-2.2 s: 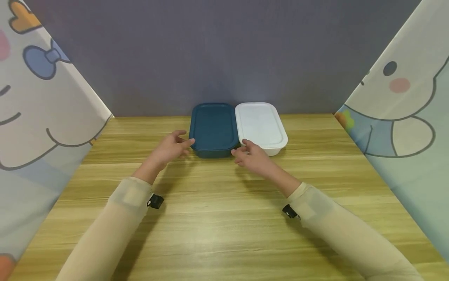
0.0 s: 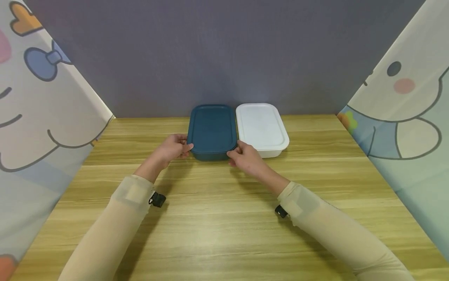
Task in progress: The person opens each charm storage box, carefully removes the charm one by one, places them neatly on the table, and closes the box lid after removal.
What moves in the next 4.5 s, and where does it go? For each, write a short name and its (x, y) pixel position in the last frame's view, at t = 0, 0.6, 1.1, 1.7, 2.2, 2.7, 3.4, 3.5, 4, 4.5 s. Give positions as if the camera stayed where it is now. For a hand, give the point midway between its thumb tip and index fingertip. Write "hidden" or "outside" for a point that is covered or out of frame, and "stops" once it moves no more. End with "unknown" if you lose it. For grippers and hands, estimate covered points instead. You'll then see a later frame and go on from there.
dark teal lid: (213, 129) (212, 126) (209, 122) (205, 113) (195, 116) (191, 120) (191, 118) (184, 112) (158, 104) (150, 96)
left hand: (187, 140) (186, 139) (183, 135) (178, 132) (198, 143) (199, 152) (188, 141) (184, 138) (143, 121) (118, 126)
right hand: (233, 145) (233, 142) (232, 137) (228, 137) (209, 137) (206, 141) (192, 134) (186, 131) (166, 130) (169, 123)

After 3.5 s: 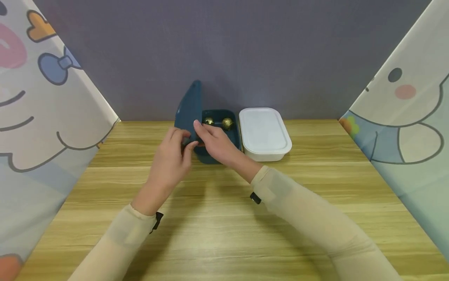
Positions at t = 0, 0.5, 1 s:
dark teal lid: (189, 114) (165, 106) (157, 99)
left hand: (190, 139) (150, 123) (126, 127)
right hand: (191, 133) (171, 132) (175, 125)

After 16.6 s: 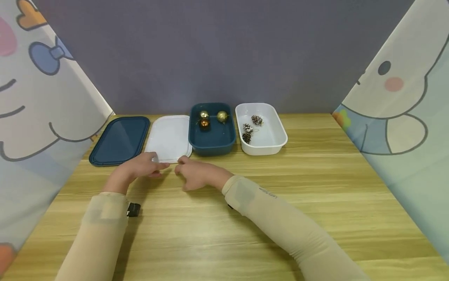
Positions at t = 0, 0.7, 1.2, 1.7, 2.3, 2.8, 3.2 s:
left hand: (159, 168) (160, 170) (161, 169) (160, 170) (157, 152) (188, 139) (193, 136)
right hand: (175, 184) (175, 185) (174, 186) (175, 186) (174, 172) (199, 115) (200, 117)

